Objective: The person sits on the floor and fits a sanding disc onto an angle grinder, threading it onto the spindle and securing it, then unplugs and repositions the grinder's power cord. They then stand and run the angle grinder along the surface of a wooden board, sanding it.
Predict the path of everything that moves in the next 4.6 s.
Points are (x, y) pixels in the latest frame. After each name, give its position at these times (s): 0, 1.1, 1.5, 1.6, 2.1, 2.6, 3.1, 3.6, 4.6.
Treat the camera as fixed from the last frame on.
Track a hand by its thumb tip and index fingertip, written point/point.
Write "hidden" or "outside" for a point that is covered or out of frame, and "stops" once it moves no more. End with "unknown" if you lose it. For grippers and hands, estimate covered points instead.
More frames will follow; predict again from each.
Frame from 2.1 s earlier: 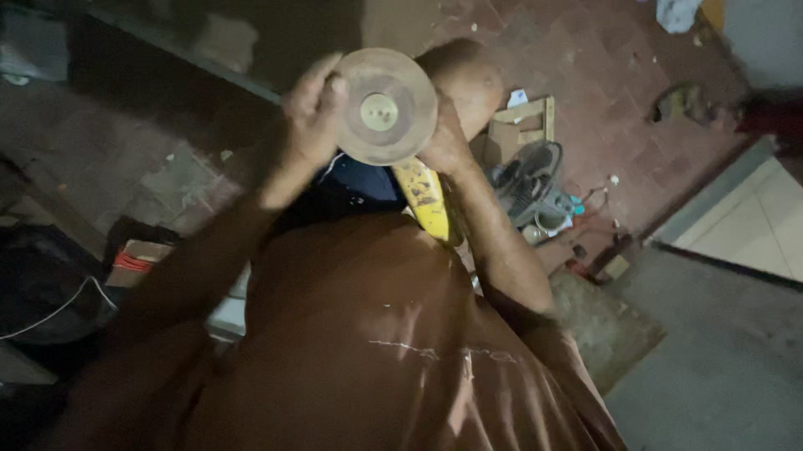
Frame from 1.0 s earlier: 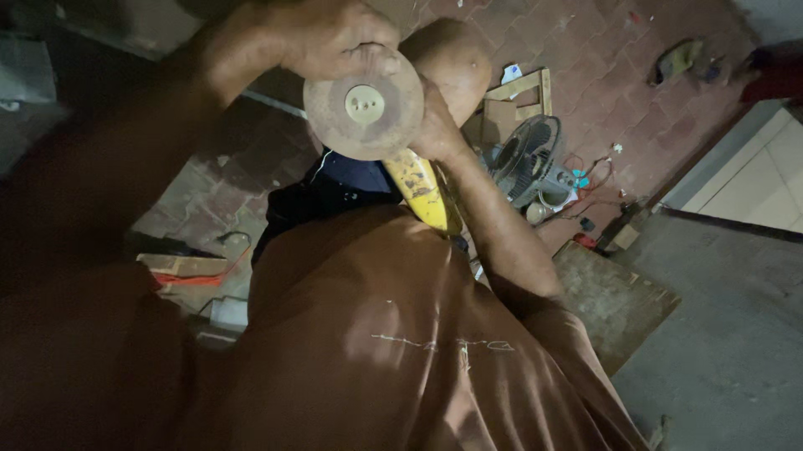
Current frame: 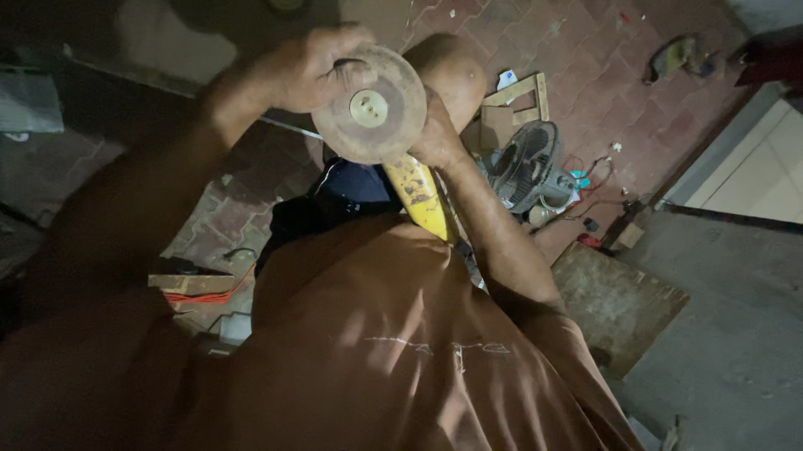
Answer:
yellow angle grinder: (409, 178) (396, 137) (317, 137) (316, 123) (304, 67) (295, 59) (310, 70) stops
round sanding disc with orange backing: (369, 105) (415, 72) (379, 53) (370, 49) (330, 28) (295, 10) (300, 17) stops
thin yellow and black power cord: hidden hidden (302, 220) (339, 223) (345, 190) (319, 197) (327, 176) (326, 187) (326, 187)
long white edge-banding strip: hidden hidden hidden hidden (410, 428) (381, 376) (368, 395) (309, 228) (255, 236)
left hand: (371, 82)/(373, 66) (382, 194)/(388, 197) (311, 152)/(319, 161) (315, 130)/(321, 137) (329, 67)/(323, 68) (317, 100)/(298, 97) (341, 242)/(351, 226) (263, 152)/(262, 158) (236, 214)/(267, 206)
right hand: (380, 127)/(387, 89) (426, 163)/(414, 160) (347, 253)/(340, 255) (361, 258)/(358, 255) (357, 290)/(359, 286) (329, 280)/(335, 289) (326, 257)/(333, 248) (328, 306)/(343, 303) (344, 309)/(354, 299)

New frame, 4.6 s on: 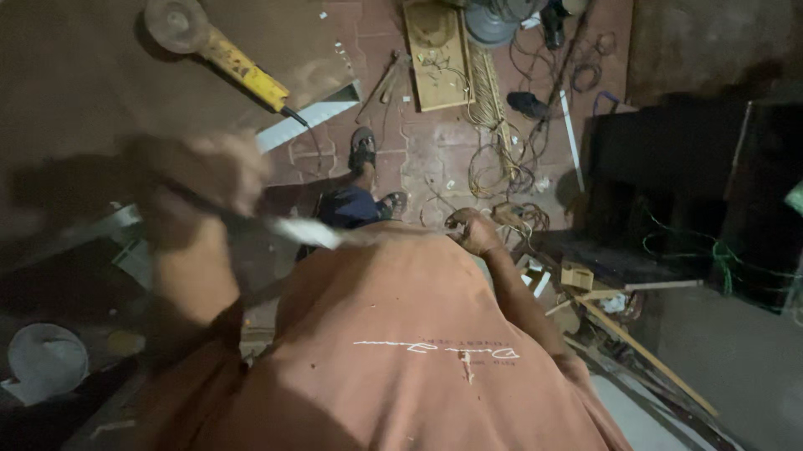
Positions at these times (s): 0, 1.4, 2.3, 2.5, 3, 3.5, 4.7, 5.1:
thin yellow and black power cord: (314, 140) (314, 140) (314, 140) (342, 127) (406, 97) (428, 31) outside outside
long white edge-banding strip: (307, 232) (409, 224) (357, 37) (411, 83) (399, 67) (441, 3) outside hidden
left hand: (234, 213)/(250, 182) (422, 156)/(424, 144) (293, 21)/(305, 29) (424, 106)/(425, 106) outside outside outside outside
right hand: (444, 236)/(446, 221) (457, 212)/(465, 208) (470, 214)/(476, 219) (461, 196)/(472, 200) (444, 178)/(457, 158) (519, 163)/(526, 165) outside/(603, 7) outside

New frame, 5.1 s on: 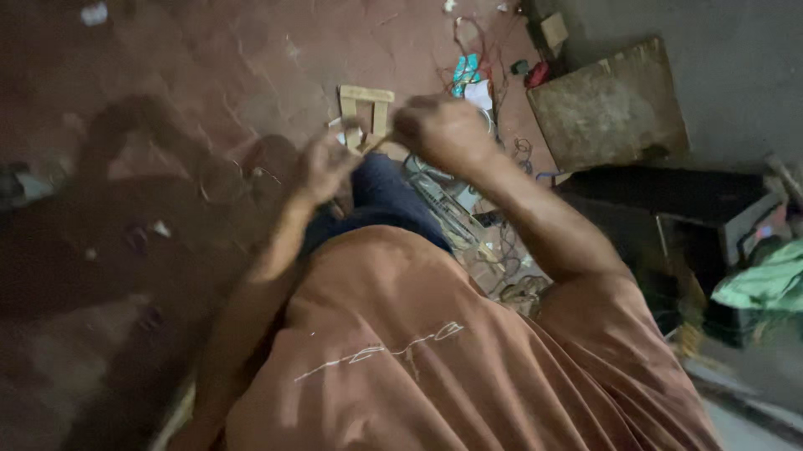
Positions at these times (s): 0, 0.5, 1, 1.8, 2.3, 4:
thin yellow and black power cord: (374, 144) (379, 73) outside outside outside outside
left hand: (355, 151)/(355, 125) (272, 92)/(268, 93) outside outside outside unknown
right hand: (387, 139)/(400, 126) (455, 55)/(459, 46) outside outside outside outside

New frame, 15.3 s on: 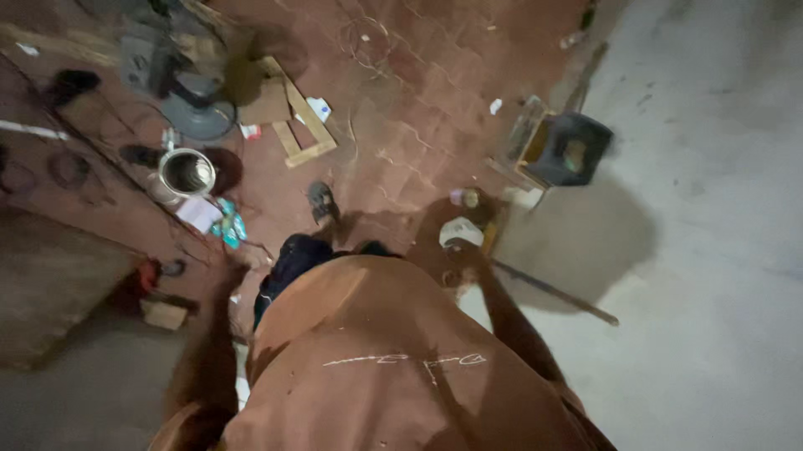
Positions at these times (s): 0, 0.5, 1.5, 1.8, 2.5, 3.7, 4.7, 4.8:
left hand: (263, 257)/(264, 248) (287, 79)/(280, 78) unknown
right hand: (452, 242)/(454, 240) (452, 142)/(451, 143) outside outside outside outside outside outside

